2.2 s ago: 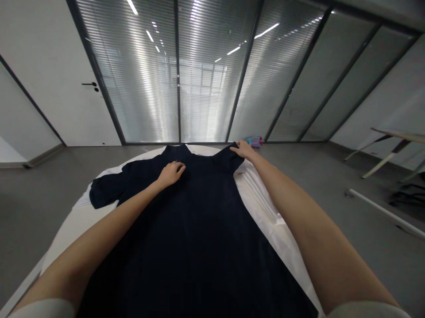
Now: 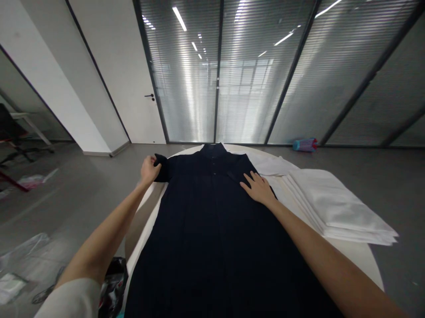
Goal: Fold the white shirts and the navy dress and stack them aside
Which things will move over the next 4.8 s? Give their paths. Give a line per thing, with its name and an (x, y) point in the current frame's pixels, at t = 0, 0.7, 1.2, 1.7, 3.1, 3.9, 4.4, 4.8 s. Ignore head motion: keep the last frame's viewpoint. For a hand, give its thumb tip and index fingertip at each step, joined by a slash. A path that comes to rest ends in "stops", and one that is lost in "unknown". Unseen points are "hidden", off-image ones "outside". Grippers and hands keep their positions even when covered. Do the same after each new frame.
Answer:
navy short-sleeved dress: (212, 225) (213, 222) (214, 216) hidden (220, 245) (217, 233) (206, 236) (203, 235)
left hand: (161, 164)/(159, 159) (197, 168)/(196, 163) (207, 149)/(205, 142) unknown
right hand: (241, 183)/(245, 174) (240, 184)/(242, 172) (238, 186)/(238, 176) (239, 187)/(238, 177) (269, 158)/(260, 159) (261, 168)/(265, 171) (227, 162)/(228, 160) (214, 164)/(218, 161)

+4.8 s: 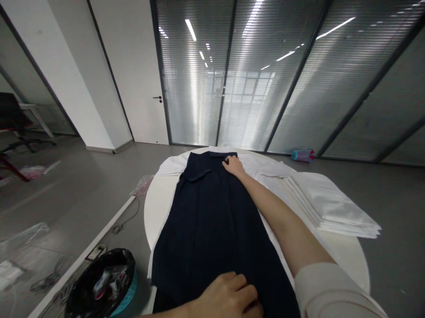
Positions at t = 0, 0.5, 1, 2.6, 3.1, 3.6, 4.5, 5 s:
navy short-sleeved dress: (212, 225) (212, 225) (220, 208) (223, 215) stops
left hand: (262, 310)/(253, 307) (262, 313)/(250, 314) (156, 223)/(157, 228) (216, 152)/(212, 151) (220, 160)/(221, 158) (231, 174)/(230, 169) (195, 309)/(217, 316) outside/(213, 296)
right hand: (222, 164)/(226, 161) (218, 165)/(224, 160) (170, 248)/(161, 245) (231, 268)/(235, 278) unknown

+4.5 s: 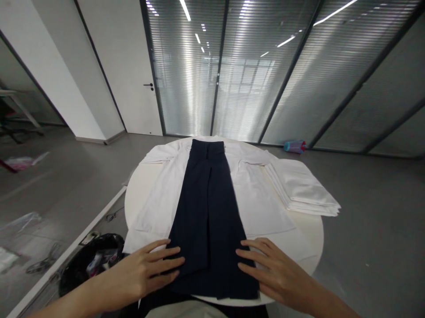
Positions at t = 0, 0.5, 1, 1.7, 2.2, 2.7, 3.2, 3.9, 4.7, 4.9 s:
navy short-sleeved dress: (209, 205) (209, 205) (205, 207) (207, 207) (209, 181) (208, 177) (206, 184) (208, 183) (207, 188) (211, 189)
left hand: (162, 274)/(182, 278) (162, 282)/(175, 261) (147, 277)/(160, 274) (152, 262)/(172, 260) (194, 177)/(190, 182) (205, 207)/(210, 194) (208, 143)/(208, 141) (218, 143)/(215, 137) (219, 168)/(212, 167) (211, 160)/(211, 156)
right hand: (260, 270)/(239, 266) (258, 273)/(242, 270) (250, 282)/(239, 280) (259, 271)/(246, 275) (228, 181)/(229, 184) (212, 218)/(209, 197) (217, 203)/(212, 193) (224, 195)/(219, 188) (224, 194)/(219, 192) (221, 165)/(217, 163)

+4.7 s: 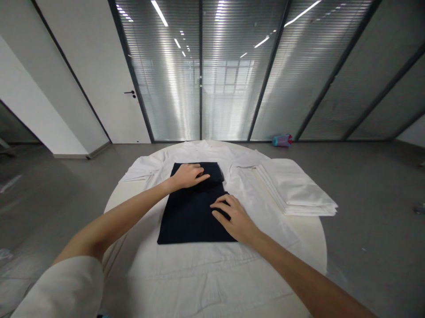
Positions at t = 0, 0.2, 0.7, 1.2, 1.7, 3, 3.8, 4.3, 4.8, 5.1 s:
navy short-sleeved dress: (196, 203) (200, 205) (199, 204) (198, 198) (196, 219) (230, 203) (311, 190) (297, 188) (302, 185) (302, 185)
left hand: (208, 177)/(201, 176) (198, 169)/(199, 164) (191, 170)/(191, 162) (186, 162)/(185, 158) (175, 244)/(174, 232) (197, 203)/(216, 201) (303, 183)/(299, 168) (272, 187)/(271, 173) (160, 162)/(155, 160) (155, 161)/(150, 158)
right hand: (214, 209)/(209, 206) (208, 175)/(204, 173) (202, 167)/(205, 162) (212, 164)/(210, 156) (223, 231)/(219, 227) (231, 179)/(235, 181) (304, 165)/(304, 156) (290, 169)/(292, 162) (226, 160)/(230, 155) (221, 161)/(225, 155)

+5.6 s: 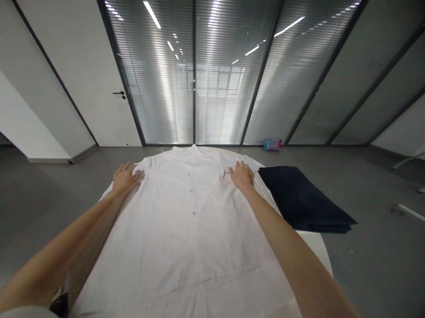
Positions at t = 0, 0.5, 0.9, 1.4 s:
left hand: (144, 172)/(140, 168) (111, 294)/(122, 270) (89, 315)/(101, 298) outside/(81, 302)
right hand: (230, 169)/(236, 163) (240, 210)/(240, 206) (280, 261)/(262, 250) (288, 260)/(273, 257)

